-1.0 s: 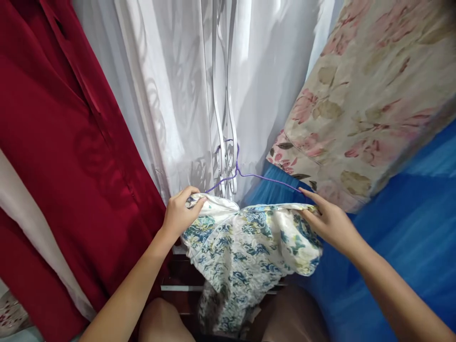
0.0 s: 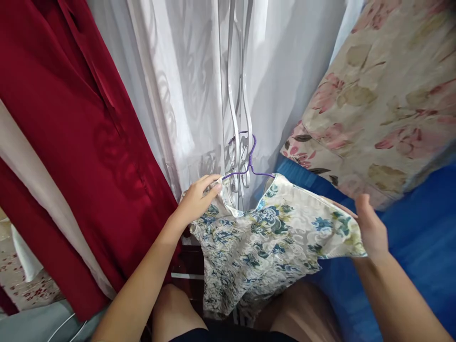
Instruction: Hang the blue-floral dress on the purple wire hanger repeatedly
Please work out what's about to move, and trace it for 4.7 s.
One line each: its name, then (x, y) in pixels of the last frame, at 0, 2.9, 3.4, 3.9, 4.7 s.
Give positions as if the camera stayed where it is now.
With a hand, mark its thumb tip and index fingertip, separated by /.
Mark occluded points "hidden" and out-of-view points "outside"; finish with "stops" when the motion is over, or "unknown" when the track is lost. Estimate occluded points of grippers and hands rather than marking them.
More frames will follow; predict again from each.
white dress with blue floral print: (253, 245) (230, 249) (238, 246) (235, 244) (231, 241)
purple wire hanger: (249, 175) (229, 177) stops
left hand: (220, 186)/(226, 180) (206, 265)/(203, 256) (241, 285)/(237, 277) (244, 289)/(243, 297) (244, 292)/(242, 295)
right hand: (341, 194)/(311, 197) (253, 279)/(255, 300) unknown

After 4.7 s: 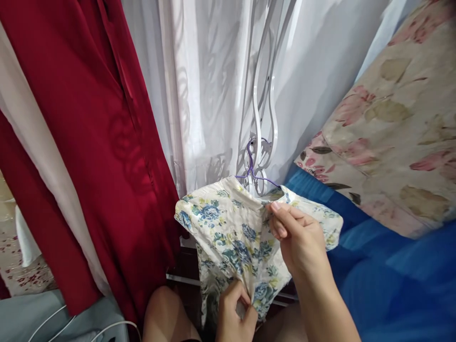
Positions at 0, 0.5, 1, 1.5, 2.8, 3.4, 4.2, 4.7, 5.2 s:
white dress with blue floral print: (242, 252) (260, 255) (246, 252) (261, 263) (323, 318) (265, 276) (259, 257) (260, 266) (251, 277)
purple wire hanger: (252, 181) (252, 181) (252, 181) (252, 181) (252, 181) (252, 181) (251, 179) (257, 181) (201, 175)
left hand: (250, 309)/(249, 312) (263, 213)/(268, 215) (194, 173)/(197, 176) (199, 214)/(202, 215) (250, 295)/(239, 294) (207, 259)/(203, 261) (202, 178)/(210, 171) (215, 182)/(211, 195) (205, 169)/(196, 185)
right hand: (274, 204)/(272, 211) (273, 221)/(272, 234) (243, 242)/(253, 258) (245, 257)/(257, 275) (376, 268)/(397, 283) (286, 203)/(282, 205) (284, 204)/(279, 210) unknown

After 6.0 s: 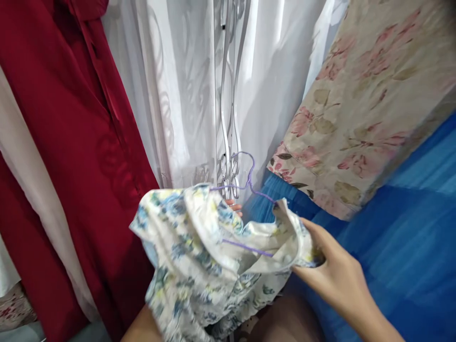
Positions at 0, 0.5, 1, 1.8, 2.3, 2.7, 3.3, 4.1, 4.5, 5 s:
white dress with blue floral print: (210, 271) (232, 270) (238, 257) (244, 257) (247, 254) (246, 256) (253, 261) (252, 258) (265, 249) (258, 301)
purple wire hanger: (247, 194) (238, 188) (243, 190) stops
left hand: (226, 204)/(234, 203) (206, 272)/(198, 262) (208, 276)/(204, 270) (215, 284)/(201, 274) (241, 304)/(244, 317) unknown
right hand: (293, 253)/(297, 221) (302, 233)/(293, 197) (239, 276)/(239, 294) (243, 285)/(247, 305) (257, 274)/(256, 294) (254, 202)/(254, 214) (254, 222)/(256, 231) (274, 255)/(280, 269) (279, 270)/(280, 255) (253, 294)/(244, 286)

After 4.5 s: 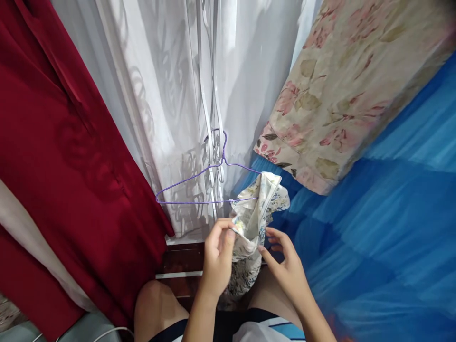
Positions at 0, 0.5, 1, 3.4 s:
white dress with blue floral print: (249, 228) (242, 275) (233, 274) (229, 231)
left hand: (231, 230)/(235, 228) (243, 256)/(241, 237) unknown
right hand: (263, 245)/(264, 231) (237, 270)/(230, 263) (258, 271)/(252, 257) (308, 192)/(282, 195)

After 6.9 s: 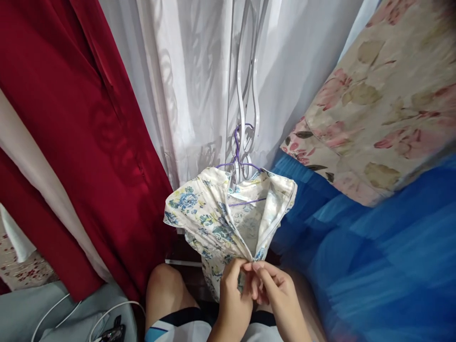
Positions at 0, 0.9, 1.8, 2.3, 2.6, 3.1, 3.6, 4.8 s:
white dress with blue floral print: (228, 228) (232, 225) (228, 235) (236, 242) (230, 226) (244, 236) (262, 249) (298, 274)
left hand: (252, 272)/(255, 274) (246, 274)/(250, 272) (238, 277)/(238, 285) (242, 197)/(245, 199) (159, 170)/(163, 170) (188, 224)/(191, 224) (252, 250)/(252, 239) (239, 275)/(223, 269)
right hand: (254, 263)/(247, 274) (245, 268)/(248, 276) (241, 184)/(244, 195) (246, 199)/(248, 208) (235, 218)/(240, 229) (264, 245)/(268, 255) (241, 272)/(241, 244) (335, 218)/(352, 227)

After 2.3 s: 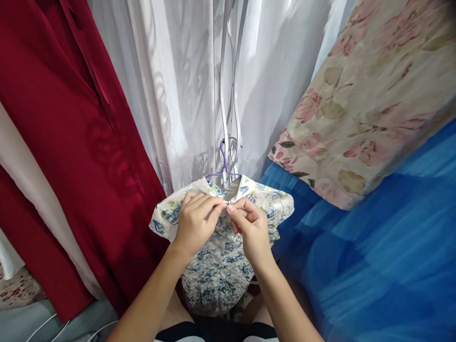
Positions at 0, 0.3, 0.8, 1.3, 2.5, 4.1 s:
white dress with blue floral print: (219, 247) (215, 232) (234, 242) (247, 254) (279, 276) (226, 240)
left hand: (225, 205)/(228, 206) (150, 181)/(154, 180) (180, 233)/(183, 232) (236, 254)/(237, 244) (228, 282)/(212, 276) (191, 181)/(193, 181)
right hand: (229, 206)/(231, 214) (221, 224)/(226, 235) (252, 251)/(256, 261) (228, 278)/(229, 251) (308, 221)/(323, 229) (290, 213)/(279, 219)

